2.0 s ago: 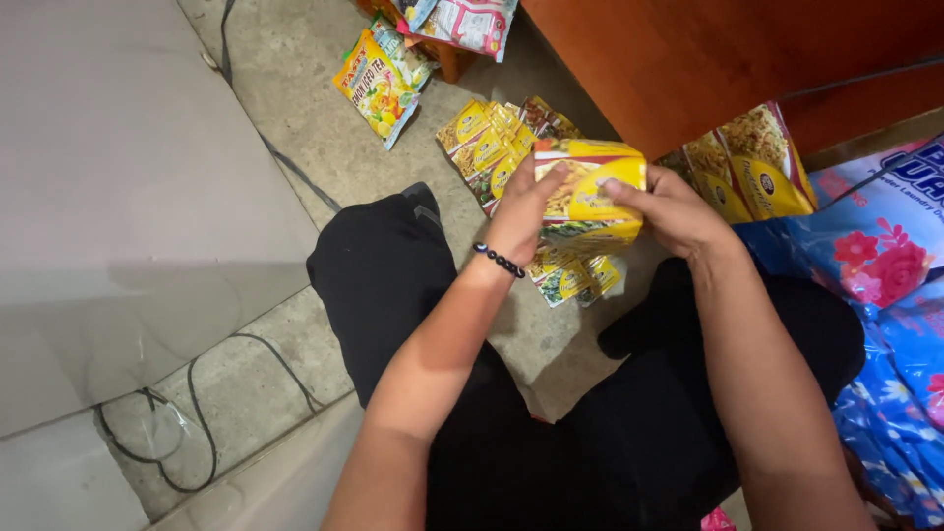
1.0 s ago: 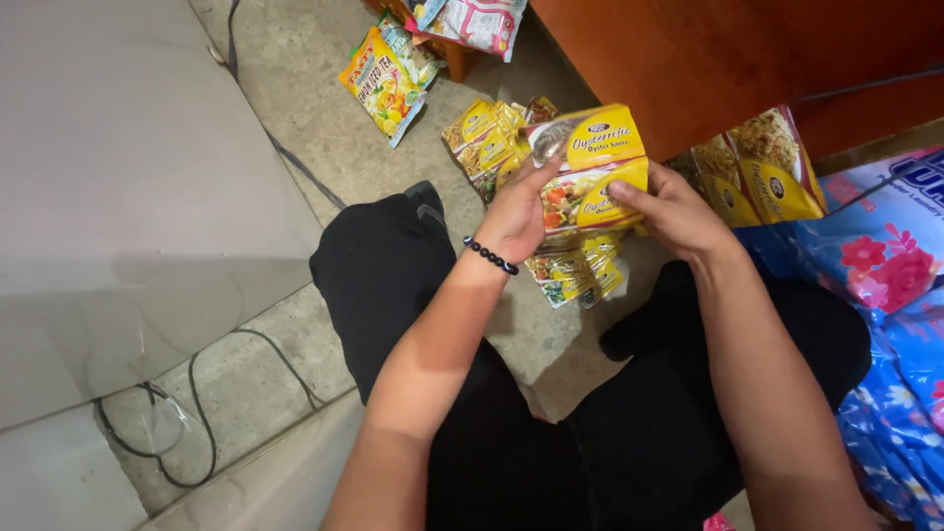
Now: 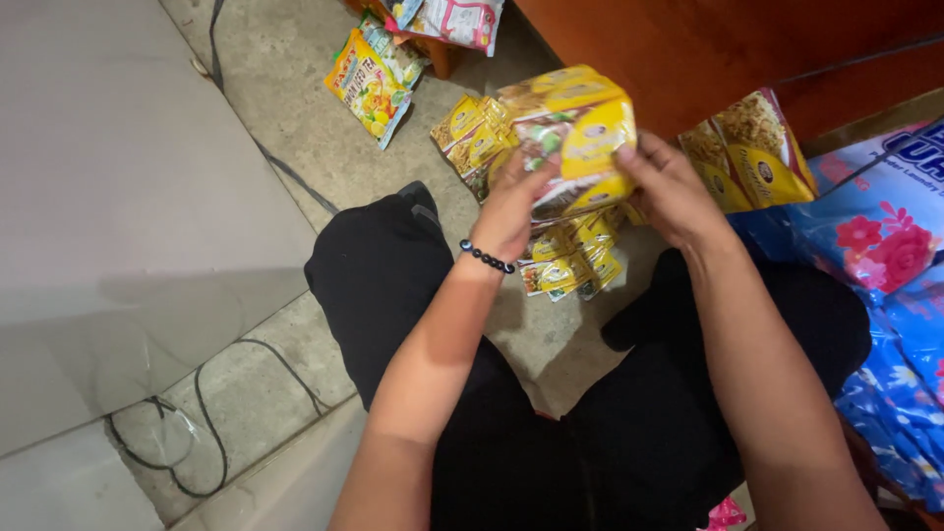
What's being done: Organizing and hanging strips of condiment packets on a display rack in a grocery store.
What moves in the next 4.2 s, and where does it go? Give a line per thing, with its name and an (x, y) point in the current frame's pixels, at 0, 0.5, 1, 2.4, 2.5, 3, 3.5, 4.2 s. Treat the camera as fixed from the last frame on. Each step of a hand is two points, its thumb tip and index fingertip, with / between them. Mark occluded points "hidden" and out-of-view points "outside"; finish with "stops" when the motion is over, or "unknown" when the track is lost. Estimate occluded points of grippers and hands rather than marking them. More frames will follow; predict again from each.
yellow oyster sauce sachet strip: (575, 150) (573, 159) (579, 160) (632, 179) (641, 175) (670, 201) (689, 188) (691, 191)
left hand: (551, 159)/(552, 134) (543, 143)/(547, 117) (548, 147)/(563, 136) (592, 211)/(592, 175) (590, 213)/(589, 181) (619, 196)/(623, 157) (655, 163)/(670, 123) (655, 162)/(672, 132)
right hand: (618, 156)/(602, 140) (619, 164)/(615, 135) (610, 171)/(603, 146) (681, 147)/(678, 115) (690, 149)/(688, 116) (741, 193)/(723, 155) (775, 188)/(745, 160) (865, 192)/(865, 192)

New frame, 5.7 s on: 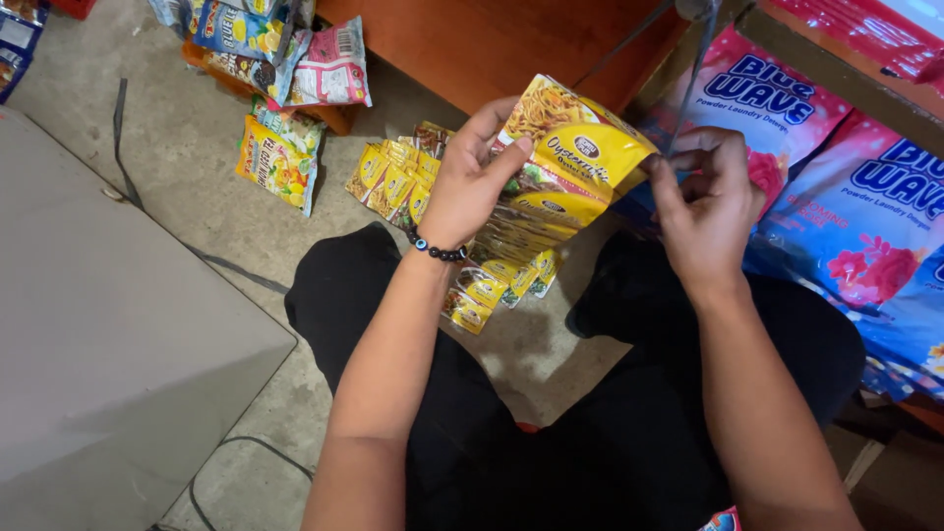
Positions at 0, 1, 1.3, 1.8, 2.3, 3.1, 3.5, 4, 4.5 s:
yellow oyster sauce sachet strip: (565, 174) (582, 180) (581, 183) (588, 179) (584, 172) (578, 169) (575, 176) (570, 181) (552, 185)
left hand: (531, 143)/(534, 107) (557, 154)/(563, 87) (557, 163)/(574, 90) (568, 152)/(587, 76) (561, 119)/(571, 62) (559, 121)/(570, 65) (567, 118)/(576, 76) (565, 120)/(570, 94) (556, 118)/(538, 93)
right hand: (657, 160)/(685, 148) (654, 162)/(662, 149) (662, 182)/(668, 143) (653, 177)/(673, 140) (669, 169)/(681, 131) (660, 145)/(631, 152) (645, 145)/(622, 154) (628, 147)/(606, 163) (609, 147)/(586, 146)

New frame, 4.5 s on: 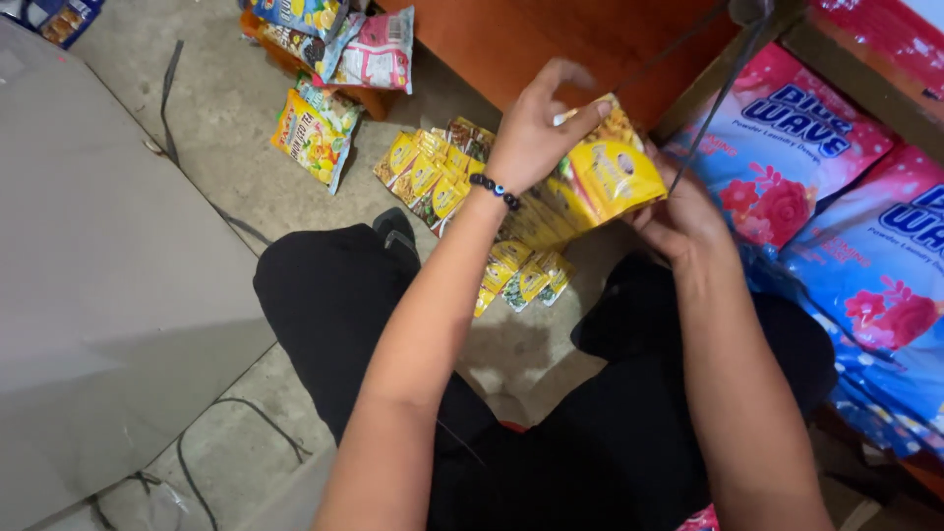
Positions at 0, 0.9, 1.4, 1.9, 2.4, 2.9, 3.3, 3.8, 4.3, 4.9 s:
yellow oyster sauce sachet strip: (593, 177) (547, 198) (572, 152) (610, 147) (594, 181) (600, 171) (589, 173) (593, 183) (593, 185) (650, 150)
left hand: (609, 107)/(593, 81) (472, 159)/(491, 162) (551, 24)/(573, 42) (599, 41)/(596, 81) (598, 87)/(576, 106) (590, 82)/(570, 106) (580, 89)/(575, 116) (563, 158)/(554, 159) (544, 168)/(552, 180) (654, 64)/(655, 73)
right hand: (653, 146)/(629, 144) (641, 141)/(611, 145) (611, 166)/(594, 164) (609, 150)/(598, 151) (592, 200)/(602, 158) (646, 199)/(654, 139) (648, 198)/(636, 137) (661, 181)/(647, 144) (677, 169)/(661, 141) (665, 179)/(655, 157)

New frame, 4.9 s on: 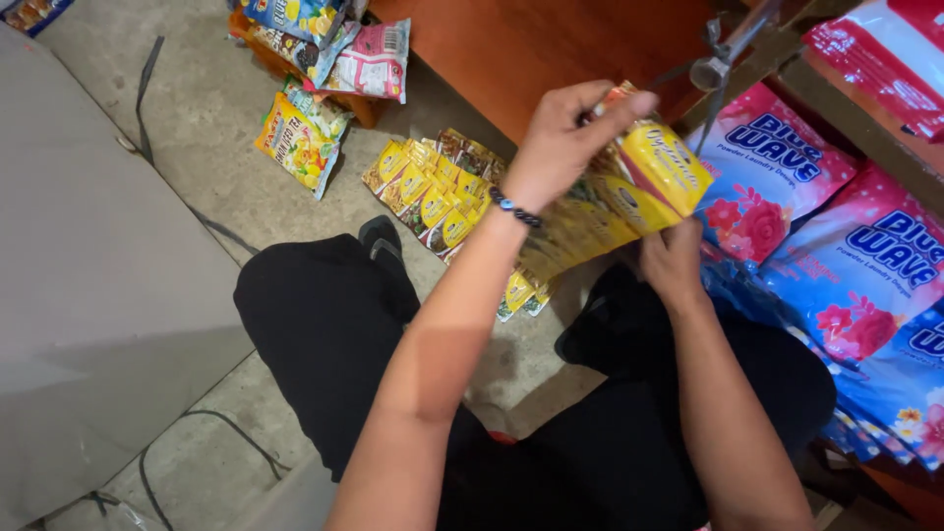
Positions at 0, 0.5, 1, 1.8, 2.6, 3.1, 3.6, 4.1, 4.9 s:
yellow oyster sauce sachet strip: (631, 184) (652, 183) (606, 182) (601, 194) (593, 199) (584, 182) (581, 199) (575, 197) (595, 185)
left hand: (643, 107)/(641, 115) (700, 65)/(651, 114) (609, 111)/(603, 130) (611, 132)/(592, 147) (552, 192)/(561, 183) (569, 154)/(576, 150) (591, 113)/(598, 122) (590, 129)/(587, 140) (595, 148)/(597, 146)
right hand: (642, 212)/(633, 190) (660, 210)/(649, 181) (667, 205)/(658, 186) (656, 198)/(685, 142) (666, 186)/(660, 153) (639, 189)/(639, 156) (632, 210)/(631, 181) (618, 222)/(619, 199) (644, 215)/(658, 152)

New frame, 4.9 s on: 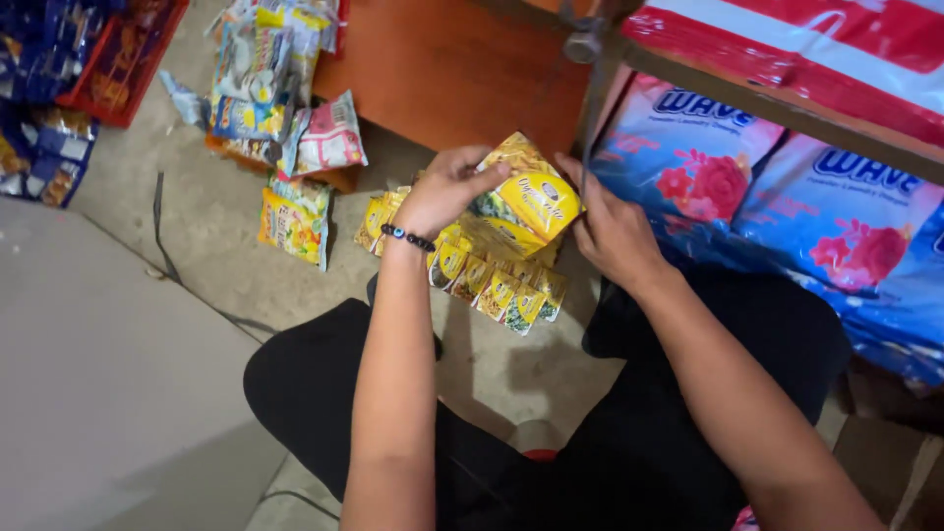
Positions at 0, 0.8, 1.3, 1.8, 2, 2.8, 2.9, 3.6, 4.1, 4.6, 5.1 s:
yellow oyster sauce sachet strip: (524, 204) (542, 208) (571, 204) (567, 201) (555, 195) (547, 198) (549, 198) (549, 191) (552, 191) stops
left hand: (508, 172)/(514, 167) (532, 146)/(507, 157) (529, 199)/(525, 201) (518, 190)/(519, 188) (518, 185)/(520, 181) (506, 182)/(512, 176) (504, 177)/(512, 174) (505, 148)/(509, 136) (509, 143)/(514, 130) (516, 141)/(519, 130) (512, 138)/(517, 137)
right hand: (581, 215)/(568, 156) (578, 208)/(565, 178) (583, 183)/(578, 173) (582, 192)/(570, 168) (579, 191)/(566, 158) (570, 199)/(558, 161) (573, 201)/(557, 162) (578, 191)/(556, 161) (560, 195)/(537, 171) (567, 187)/(558, 174) (579, 180)/(576, 177)

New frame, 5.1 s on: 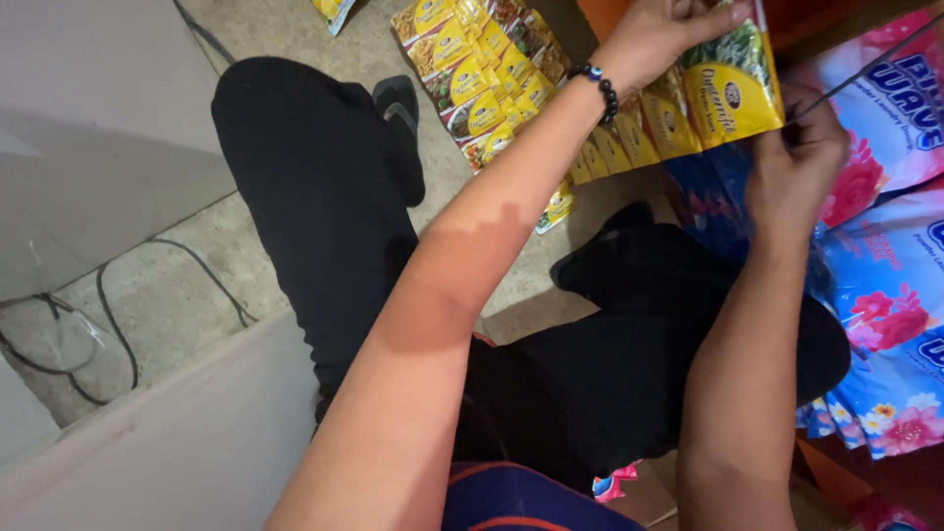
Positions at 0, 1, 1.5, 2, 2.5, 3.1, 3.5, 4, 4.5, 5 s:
yellow oyster sauce sachet strip: (690, 106) (696, 112) (697, 116) (694, 116) (702, 120) (724, 126) (717, 112) stops
yellow oyster sauce sachet strip: (472, 112) (472, 112) (472, 112) (472, 112) (472, 112) (472, 112) (472, 112) (481, 83) (480, 43) (484, 38)
right hand: (764, 112)/(764, 106) (800, 133)/(793, 121) (822, 133)/(817, 115) (815, 137)/(812, 113) (821, 143)/(813, 124) (731, 188)/(742, 189) (635, 144)/(649, 128) (544, 95)/(549, 89) (514, 37)/(513, 37) (515, 39)/(517, 23)

